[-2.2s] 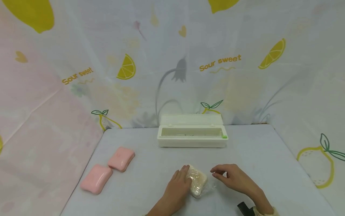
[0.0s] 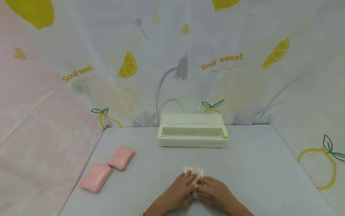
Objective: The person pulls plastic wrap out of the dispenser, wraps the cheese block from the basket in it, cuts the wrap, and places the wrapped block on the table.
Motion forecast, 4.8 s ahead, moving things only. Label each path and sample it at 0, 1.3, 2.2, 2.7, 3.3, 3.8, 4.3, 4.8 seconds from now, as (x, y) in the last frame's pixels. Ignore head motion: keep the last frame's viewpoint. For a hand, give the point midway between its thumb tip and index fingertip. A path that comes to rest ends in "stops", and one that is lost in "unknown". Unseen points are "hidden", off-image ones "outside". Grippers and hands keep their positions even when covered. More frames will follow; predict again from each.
white block wrapped in plastic: (194, 179) (193, 180) (192, 181) (193, 186) (192, 185) (193, 187) (227, 176) (251, 172)
left hand: (190, 195) (186, 193) (186, 174) (184, 174) (185, 192) (184, 190) (179, 186) (174, 184)
right hand: (194, 195) (191, 191) (195, 178) (195, 174) (194, 190) (194, 192) (230, 180) (256, 176)

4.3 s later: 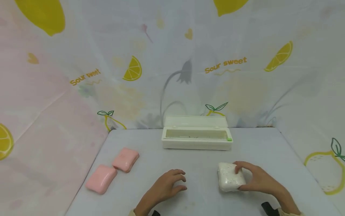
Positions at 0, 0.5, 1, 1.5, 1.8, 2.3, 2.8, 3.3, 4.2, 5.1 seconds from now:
white block wrapped in plastic: (231, 177) (254, 174) (248, 173) stops
left hand: (183, 187) (177, 186) (168, 153) (174, 137) (174, 139) (172, 140) (174, 139) (173, 138) (179, 135) (179, 131)
right hand: (234, 182) (261, 179) (235, 152) (214, 138) (213, 139) (212, 140) (211, 139) (210, 139) (209, 132) (209, 126)

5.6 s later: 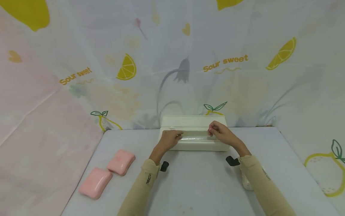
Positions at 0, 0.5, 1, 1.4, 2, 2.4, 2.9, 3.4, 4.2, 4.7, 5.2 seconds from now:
clear plastic wrap sheet: (196, 136) (196, 136) (197, 133) (197, 136) (192, 134) (194, 133) (193, 129) (194, 125) (195, 118) (196, 113) (196, 105)
left hand: (180, 136) (181, 137) (181, 132) (183, 138) (169, 136) (167, 132) (164, 125) (163, 119) (160, 103) (155, 93) (150, 84)
right hand: (207, 131) (207, 132) (209, 131) (206, 136) (210, 134) (215, 130) (218, 123) (220, 115) (228, 98) (234, 86) (241, 72)

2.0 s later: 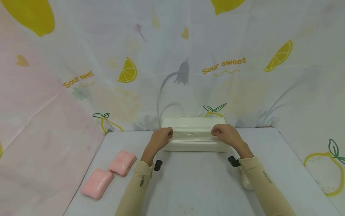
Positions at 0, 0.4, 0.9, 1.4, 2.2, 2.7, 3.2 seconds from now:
clear plastic wrap sheet: (192, 134) (194, 134) (193, 130) (193, 126) (194, 119) (195, 114) (194, 107)
left hand: (170, 137) (167, 133) (164, 126) (163, 120) (160, 105) (155, 95) (151, 86)
right hand: (210, 135) (215, 131) (218, 124) (219, 116) (227, 99) (232, 88) (238, 74)

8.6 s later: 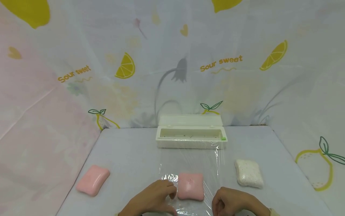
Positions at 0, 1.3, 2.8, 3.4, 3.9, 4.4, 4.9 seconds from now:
pink block: (191, 186) (191, 186) (190, 167) (191, 152) stops
clear plastic wrap sheet: (191, 176) (191, 172) (192, 162) (194, 152) (193, 151) (198, 149) (198, 149)
left hand: (172, 207) (162, 174) (179, 170) (179, 150) (178, 148) (198, 141) (216, 139)
right hand: outside (212, 178) (197, 169) (197, 150) (201, 148) (217, 137) (219, 137)

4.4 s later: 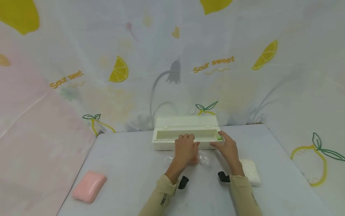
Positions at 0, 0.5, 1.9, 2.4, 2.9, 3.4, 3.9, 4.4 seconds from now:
clear plastic wrap sheet: (197, 157) (197, 157) (197, 157) (197, 157) (197, 157) (197, 157) (186, 154) (186, 158)
green slide cutter: (220, 139) (220, 139) (193, 139) (154, 140) stops
left hand: (194, 142) (212, 139) (193, 139) (152, 140) (160, 144) (159, 145) (167, 154) (174, 162)
right hand: (213, 137) (215, 137) (213, 137) (213, 137) (210, 140) (208, 142) (203, 149) (195, 161)

